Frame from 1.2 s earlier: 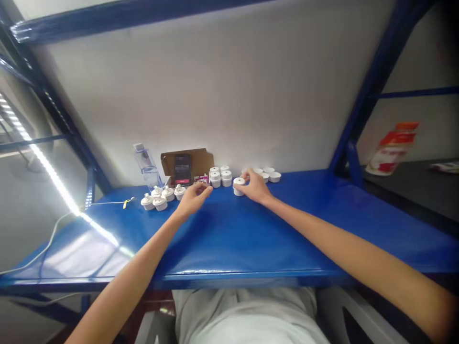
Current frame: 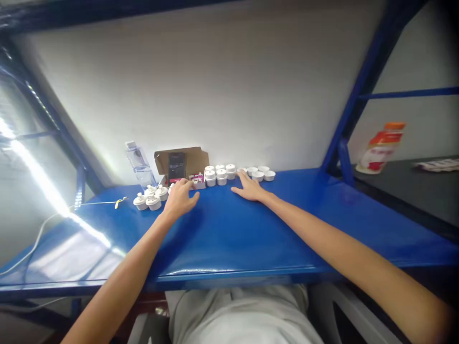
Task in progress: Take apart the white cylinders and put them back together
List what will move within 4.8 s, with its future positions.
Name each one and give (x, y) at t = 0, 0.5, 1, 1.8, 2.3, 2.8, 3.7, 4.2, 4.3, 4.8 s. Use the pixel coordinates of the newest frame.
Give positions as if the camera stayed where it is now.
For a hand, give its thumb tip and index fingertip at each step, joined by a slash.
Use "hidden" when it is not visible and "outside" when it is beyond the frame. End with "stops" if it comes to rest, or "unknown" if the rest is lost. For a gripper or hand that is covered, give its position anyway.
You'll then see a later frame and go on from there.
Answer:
white cylinder body: (172, 189) (179, 191) (185, 193) (210, 200) (205, 194) (208, 195) (206, 190) (238, 182) (237, 180) (233, 179)
white cylinder cap: (244, 171) (240, 176) (229, 188) (217, 186) (215, 192) (218, 194) (216, 190) (238, 174) (237, 173) (234, 172)
left hand: (198, 193)/(197, 191) (187, 193)/(184, 186) (188, 193)/(189, 186) (215, 210)/(211, 190) (210, 193)/(207, 192) (214, 199)/(211, 190) (214, 198)/(211, 189) (212, 206)/(211, 203) stops
right hand: (232, 188)/(235, 173) (237, 186)/(239, 173) (232, 184)/(230, 181) (215, 193)/(214, 181) (215, 202)/(213, 188) (216, 186)/(215, 195) (217, 186)/(215, 193) (240, 180)/(241, 175) (239, 182)/(239, 177) (242, 185)/(242, 177)

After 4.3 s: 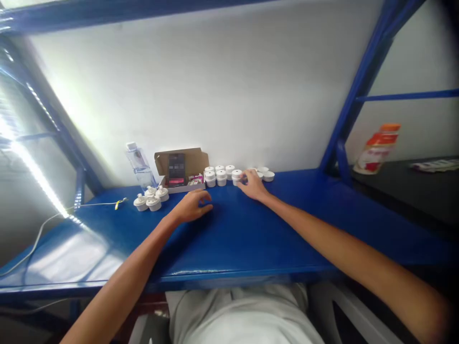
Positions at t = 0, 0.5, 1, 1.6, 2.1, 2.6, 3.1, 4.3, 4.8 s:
white cylinder body: (162, 194) (162, 194) (162, 194) (180, 192) (211, 204) (204, 200) (204, 193) (208, 198) (245, 177)
white cylinder cap: hidden hidden (239, 185) (220, 190) (215, 191) (212, 196) (215, 193) (217, 196) (247, 172)
left hand: (213, 207)/(212, 204) (211, 206)/(210, 205) (194, 195)/(191, 195) (186, 194)/(186, 189) (211, 199)/(208, 192) (210, 208)/(208, 196) (209, 197)/(211, 195) (216, 203)/(211, 195) (211, 204)/(210, 198)
right hand: (238, 182)/(239, 178) (242, 186)/(241, 178) (236, 192)/(234, 183) (218, 193)/(222, 185) (216, 196)/(212, 185) (214, 201)/(210, 188) (212, 200)/(214, 189) (214, 194)/(216, 192) (242, 179)/(247, 172)

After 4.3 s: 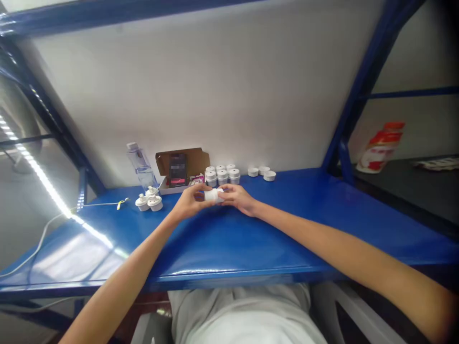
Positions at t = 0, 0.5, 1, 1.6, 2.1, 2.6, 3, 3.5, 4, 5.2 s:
white cylinder body: (209, 197) (246, 176) (242, 175) stops
white cylinder cap: (218, 195) (248, 171) (242, 169) (241, 169) (242, 165) stops
white cylinder body: (156, 204) (156, 204) (156, 204) (156, 204) (166, 202) (176, 201) (200, 201) (215, 203) (212, 201) (213, 200)
white cylinder cap: (253, 171) hidden hidden hidden hidden (240, 190) (238, 193) (225, 189) (222, 199) (223, 200)
left hand: (217, 202)/(213, 194) (213, 204)/(212, 198) (196, 191)/(194, 191) (191, 188)/(189, 190) (175, 196)/(170, 190) (179, 202)/(188, 192) (207, 208)/(206, 190) (216, 214)/(217, 200) (214, 203)/(216, 200) (216, 197)/(217, 200)
right hand: (216, 194)/(217, 191) (244, 178)/(248, 171) (245, 183)/(241, 171) (242, 175)/(243, 169) (246, 172)/(243, 166) (240, 183)/(238, 178) (244, 189)/(235, 185) (225, 197)/(221, 183) (225, 208)/(216, 202) (219, 208)/(220, 197)

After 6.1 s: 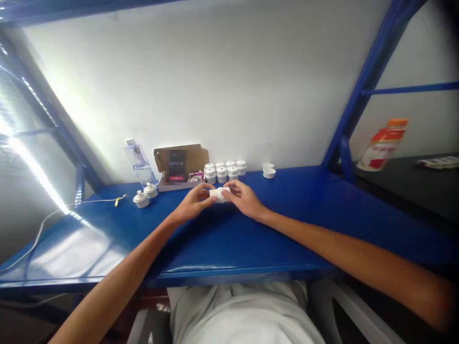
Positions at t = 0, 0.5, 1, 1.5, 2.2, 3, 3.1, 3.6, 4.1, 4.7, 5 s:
white cylinder body: (215, 195) (253, 185) (244, 179) stops
white cylinder cap: (224, 194) (253, 177) (244, 171) stops
white cylinder body: (141, 200) (141, 200) (144, 201) (144, 201) (197, 200) (208, 206) (209, 204) (212, 202) (212, 198) (223, 194) (259, 181)
white cylinder cap: (269, 173) (269, 173) (269, 173) (256, 182) (238, 195) (218, 202) (220, 201) (223, 202) (223, 197) (231, 191) (260, 173)
left hand: (218, 197)/(216, 193) (202, 189)/(198, 190) (157, 188)/(147, 187) (156, 196)/(148, 192) (201, 205)/(201, 192) (215, 216)/(212, 199) (216, 214)/(212, 200) (217, 213)/(215, 197) (216, 210)/(212, 181) (211, 194)/(208, 198) (187, 183)/(183, 188)
right hand: (222, 192)/(224, 189) (244, 178)/(256, 175) (244, 181)/(248, 180) (255, 177)/(254, 174) (239, 189)/(238, 187) (219, 212)/(214, 197) (219, 211)/(215, 196) (217, 200)/(219, 198) (219, 193)/(220, 195) (229, 183)/(231, 187) (253, 175)/(255, 171)

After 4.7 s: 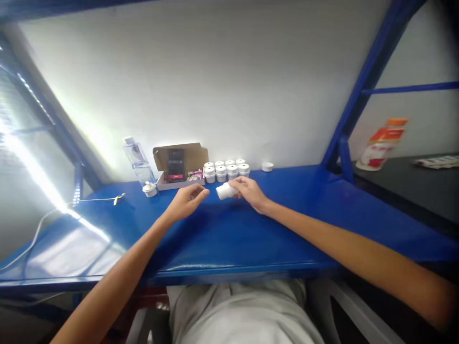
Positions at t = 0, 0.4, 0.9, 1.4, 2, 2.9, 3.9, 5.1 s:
white cylinder body: (222, 192) (258, 179) (252, 169) stops
white cylinder cap: (231, 189) (259, 171) (252, 161) stops
white cylinder body: (150, 190) (150, 190) (150, 189) (150, 190) (207, 198) (207, 196) (207, 199) (210, 197)
white cylinder cap: (268, 166) (268, 166) (268, 166) (267, 169) (225, 184) (219, 193) (216, 197) (219, 197)
left hand: (211, 192)/(208, 196) (186, 181)/(182, 186) (154, 184)/(146, 181) (158, 189)/(151, 188) (211, 203)/(208, 193) (214, 199)/(214, 192) (213, 195)/(212, 197) (217, 204)/(212, 186)
right hand: (228, 181)/(230, 185) (253, 173)/(255, 169) (255, 179)/(252, 169) (263, 176)/(274, 159) (225, 182)/(221, 180) (222, 202)/(215, 188) (220, 206)/(218, 192) (219, 194)/(222, 192)

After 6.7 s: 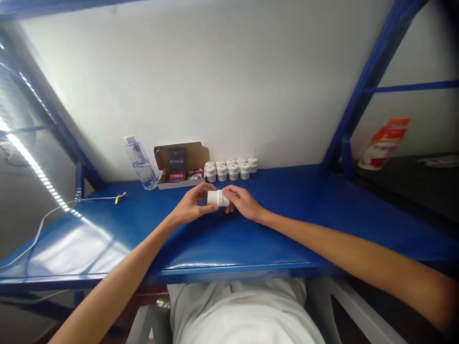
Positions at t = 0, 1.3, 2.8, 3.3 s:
white cylinder body: (213, 198) (238, 190) (255, 173) (255, 173)
white cylinder cap: (223, 198) (242, 182) (256, 166) (256, 166)
left hand: (220, 206)/(217, 193) (219, 204)/(215, 203) (200, 196)/(198, 199) (194, 193)/(194, 195)
right hand: (223, 192)/(220, 196) (238, 183)/(244, 178) (256, 181)/(259, 183) (256, 181)/(258, 184)

